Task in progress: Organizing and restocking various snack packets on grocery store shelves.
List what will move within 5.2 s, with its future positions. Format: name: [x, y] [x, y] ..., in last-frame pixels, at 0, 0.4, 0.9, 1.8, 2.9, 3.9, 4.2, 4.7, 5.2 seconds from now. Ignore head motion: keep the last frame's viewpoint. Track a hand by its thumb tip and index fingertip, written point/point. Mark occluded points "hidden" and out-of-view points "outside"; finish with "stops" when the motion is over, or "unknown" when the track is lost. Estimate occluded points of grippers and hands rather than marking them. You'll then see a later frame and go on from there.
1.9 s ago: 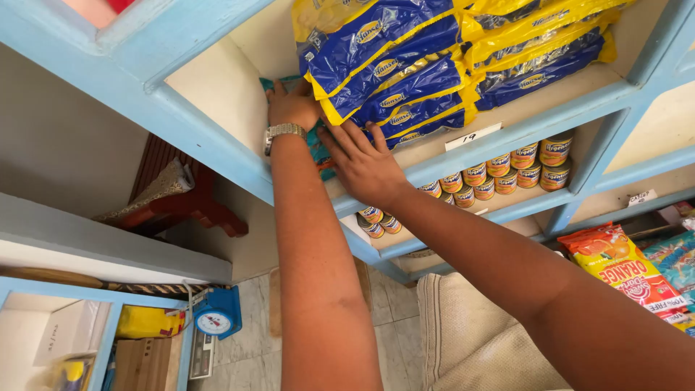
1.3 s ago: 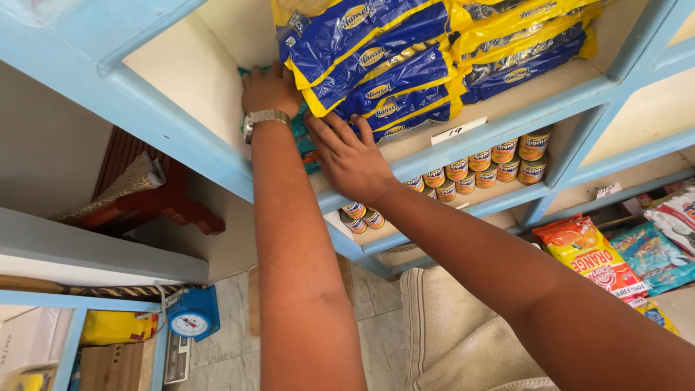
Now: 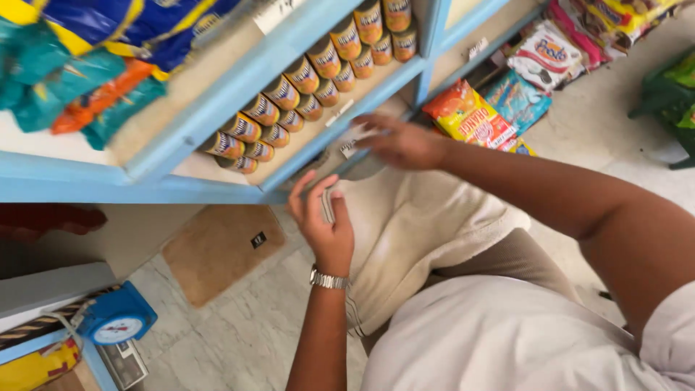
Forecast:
teal candy packet: [517, 101] [517, 101] [517, 101] [542, 103] [568, 86] [468, 163] [438, 185] [412, 219] [396, 233]
left hand: [335, 193]/[330, 179] [464, 221]/[456, 211] [562, 223]/[560, 219] [538, 122]/[535, 120] [523, 112]/[502, 125] [450, 177]/[430, 175] [409, 201]/[401, 183] [355, 217]/[365, 219] [331, 243]/[344, 227]
right hand: [376, 154]/[354, 147] [511, 137]/[508, 125] [519, 161]/[518, 154] [547, 129]/[543, 134] [594, 102]/[597, 97] [508, 155]/[498, 139] [471, 166]/[472, 160] [437, 183]/[434, 182] [422, 201]/[421, 201]

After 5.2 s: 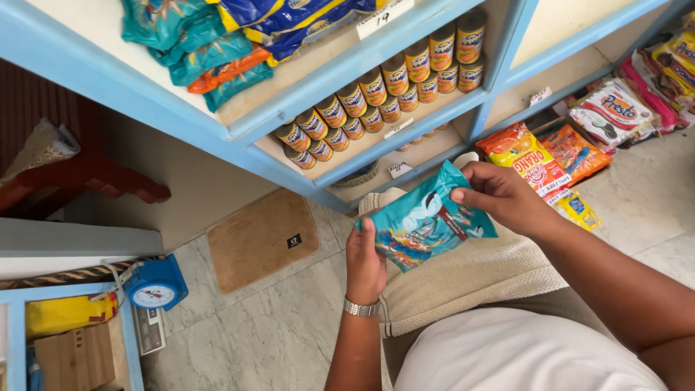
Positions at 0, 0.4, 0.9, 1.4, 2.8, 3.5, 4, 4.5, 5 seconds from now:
teal candy packet: [427, 219] [424, 223] [330, 196] [212, 147] outside [143, 8] [140, 27] [149, 28] [154, 31]
left hand: [366, 220]/[380, 211] [407, 258]/[403, 231] [340, 241]/[325, 215] [275, 196]/[205, 181] outside [139, 17]/[131, 25] [172, 22]/outside [163, 3]/outside [178, 11]/outside
right hand: [456, 195]/[455, 195] [450, 186]/[443, 183] [399, 231]/[387, 190] [325, 162]/[308, 143] [229, 62]/[179, 20] [245, 84]/[196, 46] [243, 110]/[191, 65] [260, 124]/[214, 91] [246, 141]/[217, 115]

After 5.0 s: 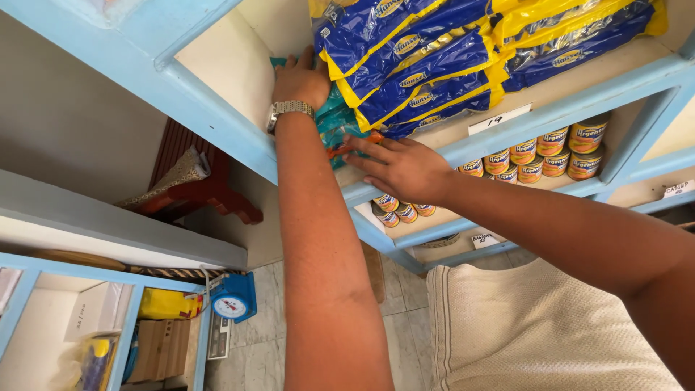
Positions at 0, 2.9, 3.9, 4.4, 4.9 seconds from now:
yellow Maxx candy packet: hidden [636, 325] [649, 329] [650, 332] hidden
right hand: [367, 182]/[349, 157] outside [645, 334]/[646, 330] [647, 335]/[662, 321] [623, 340]/[631, 327]

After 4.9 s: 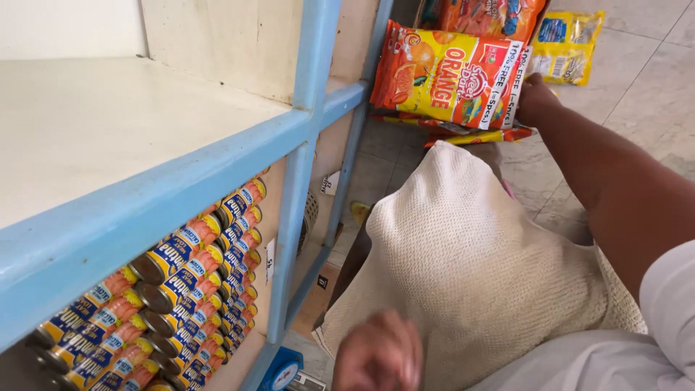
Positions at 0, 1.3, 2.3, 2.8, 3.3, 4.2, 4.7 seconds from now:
yellow Maxx candy packet: [564, 48] [517, 173] [326, 331] [344, 326] [326, 345] outside outside
left hand: outside/[412, 372] outside/[374, 377] outside outside outside outside outside
right hand: [510, 114]/[506, 92] [501, 249]/[503, 229] outside outside outside outside outside

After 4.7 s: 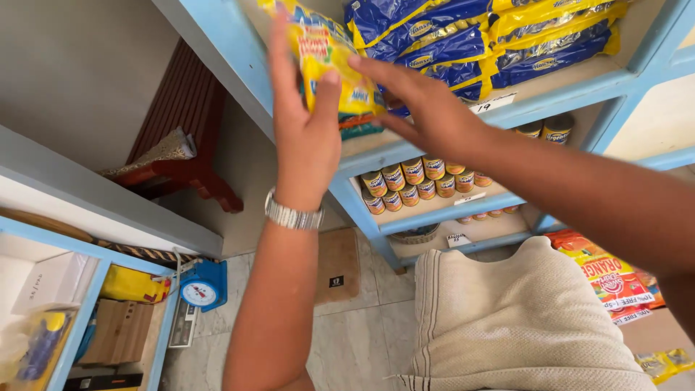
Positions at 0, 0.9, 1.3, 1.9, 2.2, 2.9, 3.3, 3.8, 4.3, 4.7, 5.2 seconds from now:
yellow Maxx candy packet: [324, 60] [313, 21] [320, 24] [325, 38] [328, 36] [333, 52] hidden hidden hidden hidden hidden
left hand: [333, 72]/[282, 25] [333, 41]/[326, 48] [333, 43]/[321, 41] [358, 47]/[337, 17] [355, 42]/[339, 11] [349, 49]/[340, 17] [333, 63]/[320, 38] [631, 292]/[652, 290] outside outside outside
right hand: [376, 126]/[355, 60] [359, 51]/[359, 38] [363, 53]/[358, 41] [378, 66]/[375, 56] [376, 66]/[375, 55] [528, 129]/[511, 126] [636, 199]/[624, 188] [691, 304]/[694, 294] [666, 386]/[673, 386] outside outside

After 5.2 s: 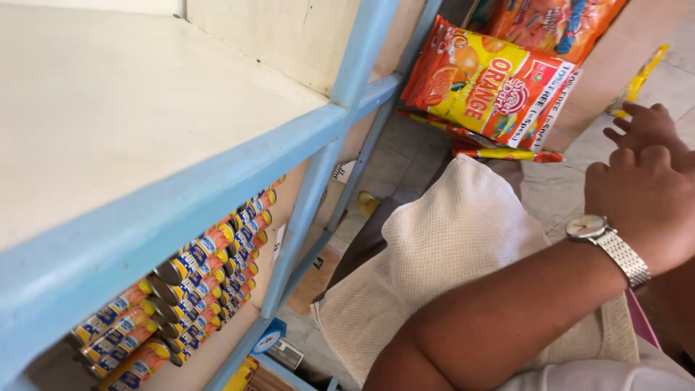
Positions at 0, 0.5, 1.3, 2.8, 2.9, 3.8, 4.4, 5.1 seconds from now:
yellow Maxx candy packet: [638, 81] [636, 81] [656, 143] outside outside outside outside outside
left hand: [689, 197]/[684, 171] [671, 192]/[663, 140] [626, 199]/[642, 138] outside outside outside outside outside
right hand: [606, 127]/[617, 119] [618, 165]/[633, 159] [647, 154]/[667, 156] outside outside outside outside outside

